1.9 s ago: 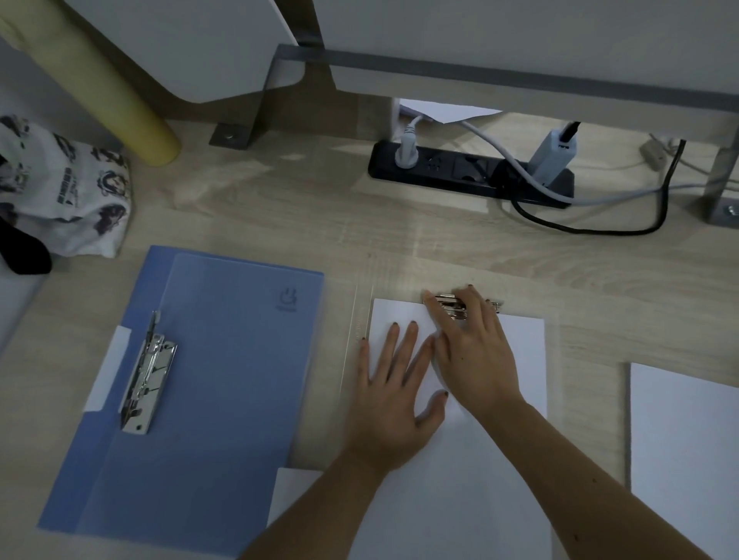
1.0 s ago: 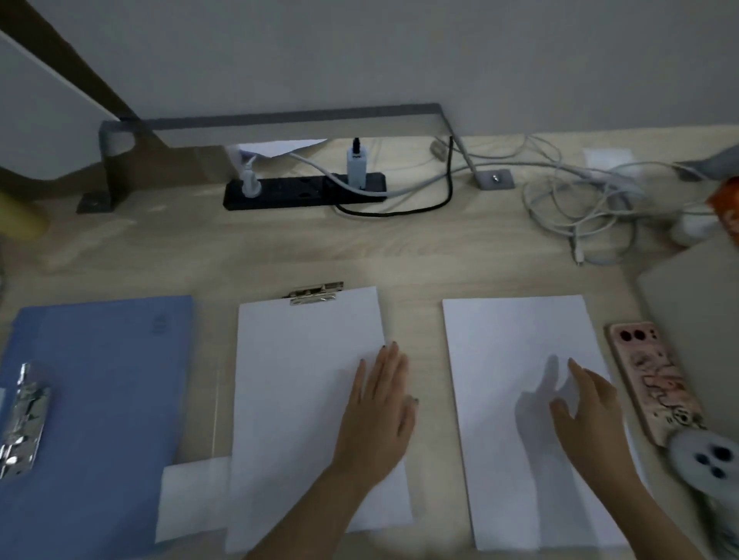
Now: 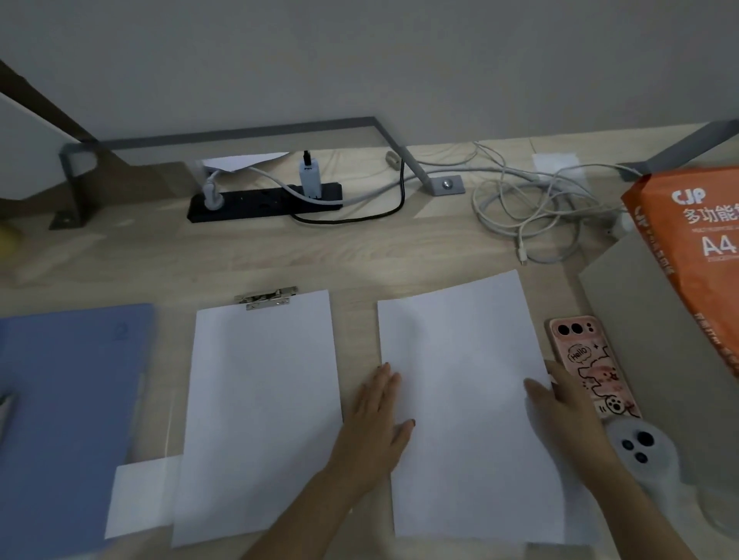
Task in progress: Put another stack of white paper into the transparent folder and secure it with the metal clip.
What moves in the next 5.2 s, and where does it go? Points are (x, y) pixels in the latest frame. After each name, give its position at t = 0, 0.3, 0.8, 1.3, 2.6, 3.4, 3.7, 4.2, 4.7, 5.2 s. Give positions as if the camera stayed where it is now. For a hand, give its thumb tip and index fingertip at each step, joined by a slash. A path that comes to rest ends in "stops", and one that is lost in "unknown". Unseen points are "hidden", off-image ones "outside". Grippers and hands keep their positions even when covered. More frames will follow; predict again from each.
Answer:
stack of white paper: (471, 410) (430, 380) (199, 401) (102, 428) (101, 416) (93, 434) (98, 428) (102, 424) (89, 424) (88, 426)
transparent folder with metal clips: (179, 425) (179, 425) (179, 425) (179, 425) (175, 409) (153, 419) (144, 419) (133, 423) (129, 422) (124, 423)
left hand: (411, 404)/(396, 365) (361, 363)/(356, 347) (89, 398)/(96, 370) outside outside outside outside outside outside outside
right hand: (529, 383)/(515, 372) (489, 354)/(478, 341) (227, 415)/(224, 381) (108, 449)/(108, 422) (107, 446)/(116, 414) (108, 458)/(115, 433) (111, 457)/(126, 430) (116, 454)/(137, 424) (114, 450)/(120, 426) (114, 451)/(129, 424)

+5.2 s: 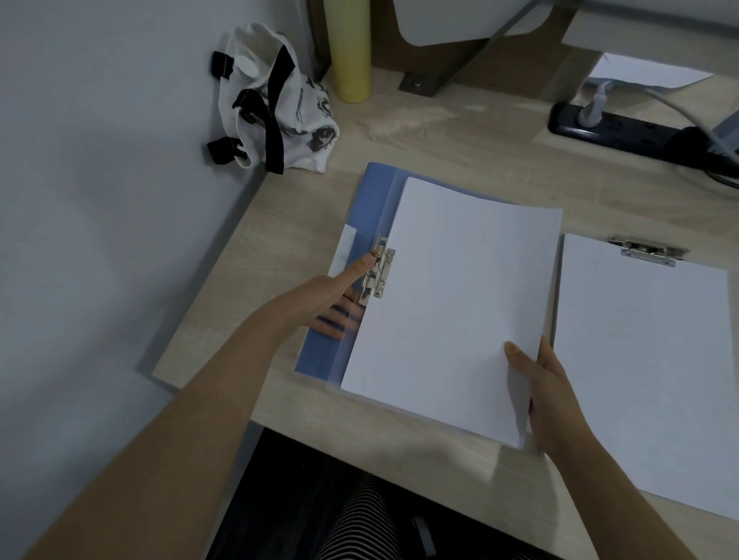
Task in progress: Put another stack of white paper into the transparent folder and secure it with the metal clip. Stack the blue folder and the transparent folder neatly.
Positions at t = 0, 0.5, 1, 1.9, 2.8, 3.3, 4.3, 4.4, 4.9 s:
stack of white paper: (457, 306) (457, 306) (459, 306) (660, 300) (722, 389) outside outside outside hidden
transparent folder with metal clips: (560, 327) (560, 325) (561, 319) outside outside outside stops
blue folder: (365, 229) (365, 229) (365, 229) (365, 229) (365, 229) (365, 229) (558, 278) (631, 295) outside
left hand: (373, 251)/(369, 300) (372, 253)/(369, 301) (377, 288)/(364, 303) (548, 266)/(575, 261) (587, 372)/(552, 352) (406, 287)/(378, 250) (452, 265)/(439, 260) (507, 277)/(493, 276) (609, 355)/(566, 344)
right hand: (505, 344)/(505, 322) (505, 344)/(506, 323) (506, 344)/(508, 323) (574, 317)/(545, 301) (731, 421)/(729, 421) (553, 329)/(554, 303) (616, 296)/(604, 296) (675, 318)/(660, 316) outside

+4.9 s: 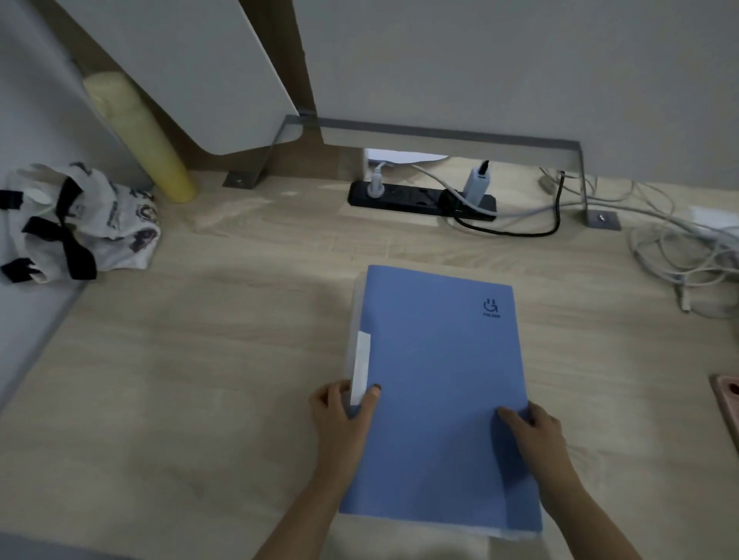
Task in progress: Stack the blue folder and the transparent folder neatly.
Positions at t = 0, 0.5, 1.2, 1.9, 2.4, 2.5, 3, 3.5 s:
transparent folder with metal clips: (352, 341) (348, 347) (440, 290) hidden hidden hidden hidden hidden
blue folder: (440, 393) (439, 395) (442, 372) (337, 335) (245, 299) (242, 286) (230, 260) (247, 264)
left hand: (380, 390)/(356, 386) (393, 377)/(364, 369) (361, 412)/(323, 349) (266, 339)/(256, 341) (192, 276)/(187, 288) (191, 261)/(193, 275) (189, 333)/(166, 253) (180, 354)/(183, 276)
right hand: (497, 405)/(510, 405) (494, 392)/(492, 397) (482, 381)/(532, 320) (383, 354)/(410, 358) (280, 305)/(309, 319) (276, 293)/(310, 310) (219, 345)/(271, 287) (243, 361)/(278, 297)

